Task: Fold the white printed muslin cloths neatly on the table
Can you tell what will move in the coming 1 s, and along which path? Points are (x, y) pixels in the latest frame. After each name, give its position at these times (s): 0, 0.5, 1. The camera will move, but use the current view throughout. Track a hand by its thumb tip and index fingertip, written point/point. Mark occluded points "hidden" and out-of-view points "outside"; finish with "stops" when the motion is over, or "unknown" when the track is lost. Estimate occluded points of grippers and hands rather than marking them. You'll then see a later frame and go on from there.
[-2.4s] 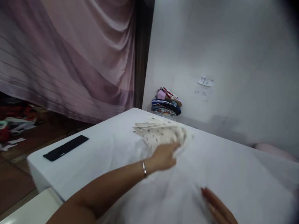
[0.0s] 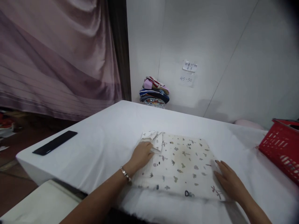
left hand: (152, 152)/(153, 148) (156, 145)/(155, 148) (180, 196)/(181, 186)
right hand: (216, 172)/(214, 163) (206, 174)/(203, 169) (185, 175)/(182, 165)

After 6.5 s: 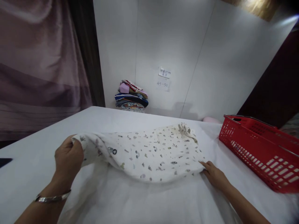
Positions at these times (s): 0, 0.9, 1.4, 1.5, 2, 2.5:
white muslin cloth with small mixed prints: (149, 154) (148, 156) (137, 133) (140, 132) (141, 137) (145, 140)
left hand: (80, 142)/(86, 137) (84, 148)/(92, 147) (95, 139)/(100, 141) (101, 142)/(105, 144) (132, 165)/(128, 174) (147, 161)/(149, 167)
right hand: (202, 170)/(197, 164) (213, 128)/(215, 133) (147, 129)/(145, 127) (138, 148)/(136, 145) (132, 167)/(131, 169) (155, 160)/(148, 160)

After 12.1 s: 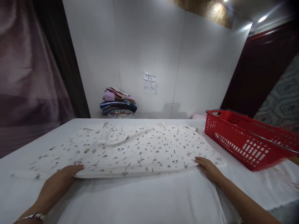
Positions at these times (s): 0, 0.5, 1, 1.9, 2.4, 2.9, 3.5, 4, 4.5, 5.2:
white muslin cloth with small mixed prints: (133, 151) (129, 164) (141, 161) (137, 159) (136, 160) (136, 156) (129, 162) (126, 164) (130, 164) (130, 164)
right hand: (200, 166)/(195, 162) (209, 189)/(200, 184) (202, 144)/(201, 144) (165, 179)/(162, 178) (195, 143)/(193, 143) (191, 133)/(192, 135) (160, 182)/(152, 173) (158, 164)/(157, 161) unknown

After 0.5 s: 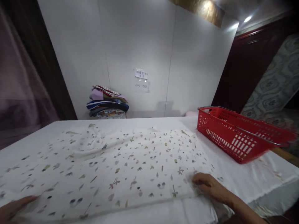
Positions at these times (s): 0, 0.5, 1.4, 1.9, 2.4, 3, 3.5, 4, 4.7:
white muslin cloth with small mixed prints: (119, 168) (132, 163) (127, 163) (126, 163) (127, 158) (118, 167) (115, 168) (120, 168) (119, 168)
right hand: (201, 186)/(193, 183) (195, 141)/(194, 142) (157, 181)/(154, 180) (188, 141)/(186, 141) (184, 131)/(185, 133) (152, 185)/(144, 176) (149, 166)/(148, 163) unknown

